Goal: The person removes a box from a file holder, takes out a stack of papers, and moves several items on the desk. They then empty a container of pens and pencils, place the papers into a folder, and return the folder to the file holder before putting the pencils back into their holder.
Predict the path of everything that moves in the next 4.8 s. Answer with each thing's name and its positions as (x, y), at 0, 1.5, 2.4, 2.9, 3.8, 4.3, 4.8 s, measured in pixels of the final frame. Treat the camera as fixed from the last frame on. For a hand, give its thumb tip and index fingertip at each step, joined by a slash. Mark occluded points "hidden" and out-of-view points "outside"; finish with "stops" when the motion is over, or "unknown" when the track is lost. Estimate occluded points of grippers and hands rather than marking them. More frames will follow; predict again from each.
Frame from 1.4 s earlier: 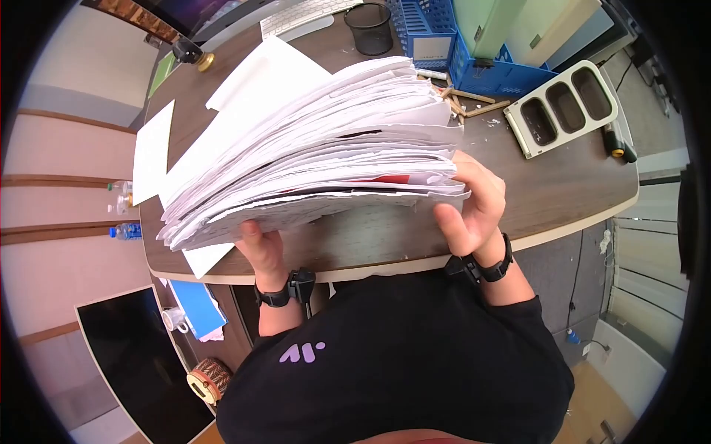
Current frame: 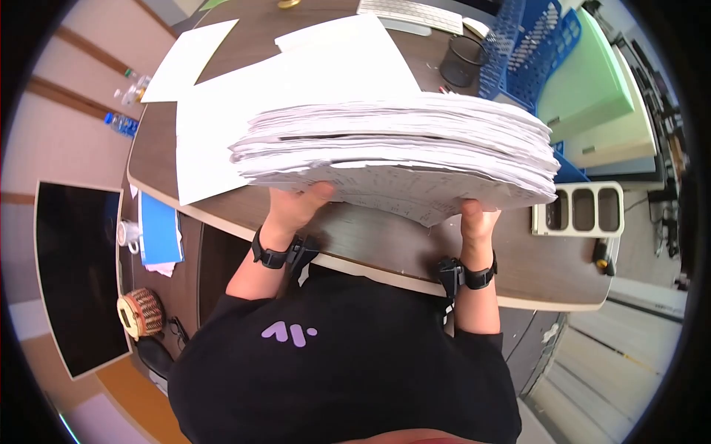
thick stack of papers: (394, 150) (385, 150) (388, 156) (394, 143) (402, 153) (363, 151) (302, 157)
left hand: (329, 191)/(315, 141) (332, 215)/(328, 168) (325, 202)/(315, 168) (338, 185)/(318, 144) (357, 184)/(345, 158) (312, 161)/(326, 137) (267, 177)/(274, 147)
right hand: (457, 202)/(470, 156) (455, 190)/(467, 155) (435, 203)/(451, 163) (439, 197)/(456, 158) (447, 190)/(470, 155) (424, 142)/(425, 120) (397, 79)/(370, 104)

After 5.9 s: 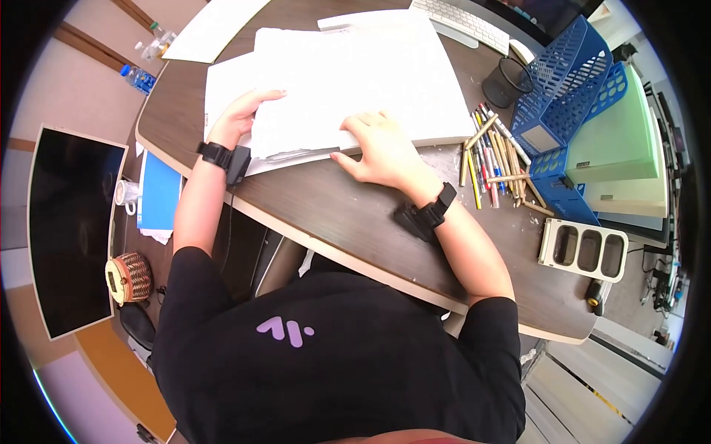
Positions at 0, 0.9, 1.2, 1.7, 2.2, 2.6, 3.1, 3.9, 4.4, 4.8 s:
thick stack of papers: (311, 91) (388, 80) (397, 79) (397, 73) (401, 87) (401, 87) (401, 87) hidden hidden hidden
white box file: (378, 83) (354, 91) (357, 89) (358, 87) (358, 88) (353, 87) (329, 100) (349, 108) stops
left hand: (283, 92)/(291, 92) (346, 63)/(321, 65) (359, 66)/(348, 66) (364, 63)/(347, 48) (352, 58)/(356, 63) (301, 86)/(305, 75) (173, 150)/(172, 142) (297, 166)/(318, 129) (332, 180)/(342, 149) (345, 189)/(347, 150)
right hand: (340, 155)/(348, 131) (336, 150)/(347, 131) (336, 150)/(346, 129) (337, 150)/(349, 129) (336, 152)/(347, 128) (341, 146)/(347, 125) (303, 162)/(303, 147) (416, 126)/(414, 117) (400, 99)/(402, 104) (402, 104)/(411, 102)

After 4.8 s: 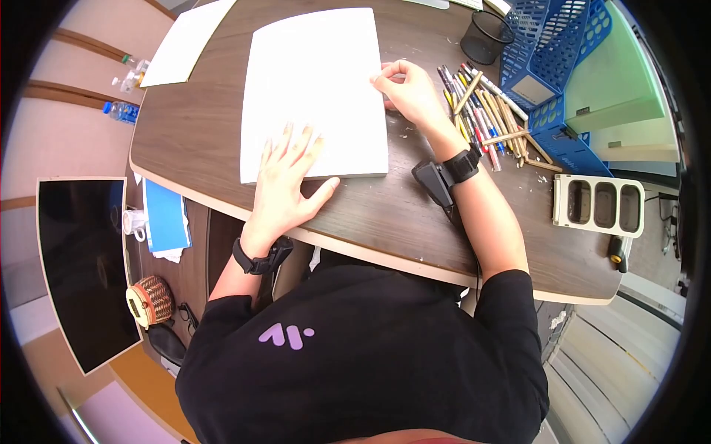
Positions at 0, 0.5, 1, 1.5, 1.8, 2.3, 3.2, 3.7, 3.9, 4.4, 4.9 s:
white box file: (315, 95) (318, 103) (317, 116) (576, 72) hidden hidden (596, 15) (595, 15) (577, 13) (553, 73) (553, 73)
left hand: (329, 179)/(323, 138) (246, 111)/(245, 103) (245, 132)/(253, 116) (309, 39)/(335, 42) (320, 54)/(337, 60) (319, 51)/(335, 58) (321, 54)/(336, 61) (322, 53)/(338, 61) (321, 54)/(337, 61) (391, 58)/(383, 51) (497, 46)/(476, 12)
right hand: (375, 79)/(385, 76) (374, 94)/(389, 79) (385, 112)/(389, 95) (640, 159)/(638, 140) unknown

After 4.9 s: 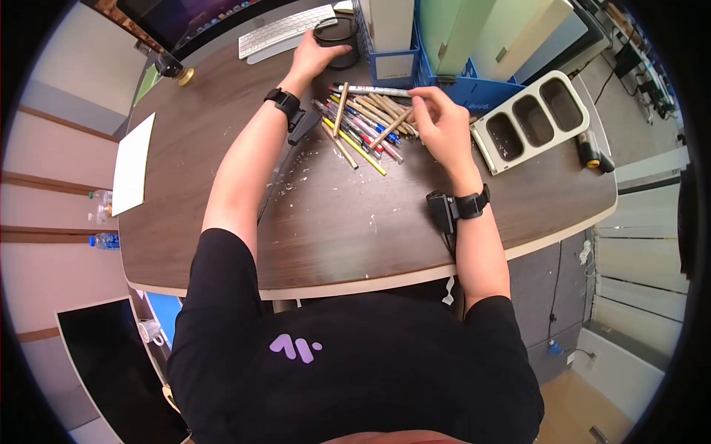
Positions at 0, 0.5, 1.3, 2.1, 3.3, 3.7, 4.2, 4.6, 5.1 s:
black mesh pen cup: (338, 42) (272, 98) (263, 129) stops
brown wooden pencil: hidden hidden (404, 116) (394, 115) (550, 111) (550, 111) (550, 111) hidden hidden
brown pencil with yellow tip: hidden hidden hidden hidden (385, 120) (374, 114) (388, 92) (544, 88) (550, 107)
left hand: (348, 50)/(321, 32) (263, 101)/(256, 88) (245, 134)/(256, 120) stops
right hand: (417, 103)/(412, 96) (414, 126)/(404, 116) (568, 112)/(545, 91) (403, 125)/(410, 119) (493, 88)/(507, 69) (397, 132)/(401, 127) (424, 103)/(414, 96) (526, 108)/(551, 92) (530, 99)/(567, 109)

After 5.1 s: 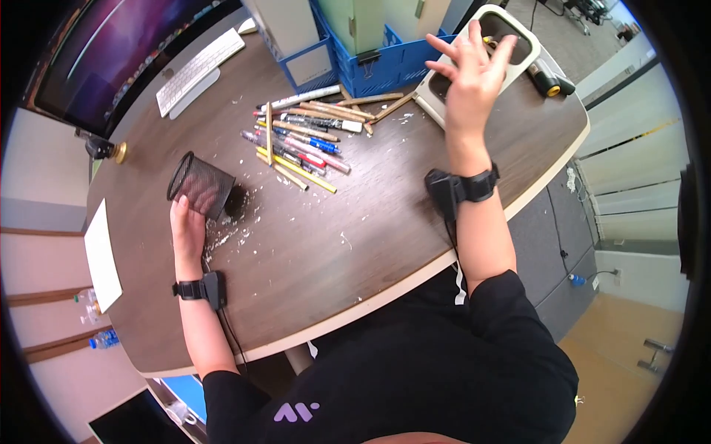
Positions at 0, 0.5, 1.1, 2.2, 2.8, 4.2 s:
black mesh pen cup: (202, 185) (204, 186) (203, 186) (203, 186) (204, 199) (230, 212)
brown wooden pencil: (339, 110) (332, 110) (335, 107) (500, 52) hidden hidden
pink translucent pen: (324, 158) (324, 158) (324, 158) (324, 158) (324, 158) (253, 168)
left hand: (182, 197)/(195, 175) (184, 196)/(196, 175) (184, 197)/(195, 175) (181, 196)/(196, 175) (181, 200)/(196, 177) (224, 223)/(224, 179)
right hand: (467, 39)/(512, 38) (361, 115)/(365, 110) (351, 120)/(345, 114) (450, 43)/(455, 27) (323, 148)/(330, 141) (320, 145)/(324, 133)

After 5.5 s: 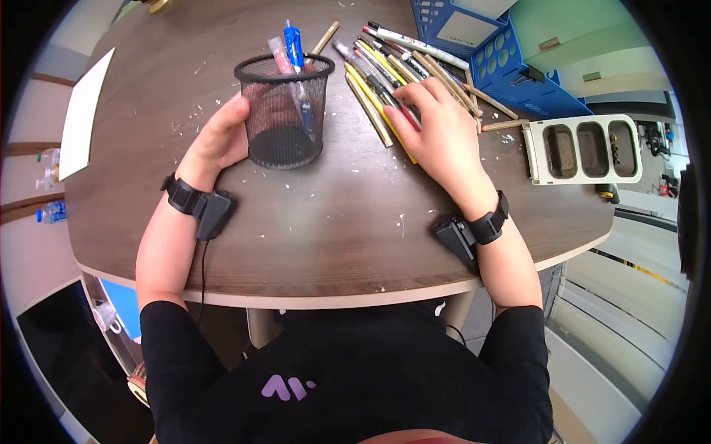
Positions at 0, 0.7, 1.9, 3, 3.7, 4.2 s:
black mesh pen cup: (284, 111) (306, 147) stops
pink translucent pen: (284, 69) (332, 127) (319, 119) (312, 110) stops
blue pen: (295, 61) (357, 111) (343, 96) (333, 94) stops
black and clear pen: (380, 89) (363, 120) (350, 110) (343, 106) stops
white marker: (420, 47) (420, 47) (432, 51) (357, 104) (377, 84) (362, 113)
black marker with white cap: (429, 90) (429, 90) (429, 90) (435, 75) (348, 113) (350, 111)
slim dark gray pen: hidden hidden hidden (403, 96) (403, 96) (417, 76)
left hand: (241, 101)/(294, 76) (282, 165)/(326, 115) (270, 140)/(319, 104) (274, 144)/(318, 102) stops
right hand: (393, 110)/(403, 100) (445, 106)/(429, 77) (481, 76)/(481, 61) (483, 89)/(481, 83) (424, 121)/(424, 109) (438, 96)/(443, 87)

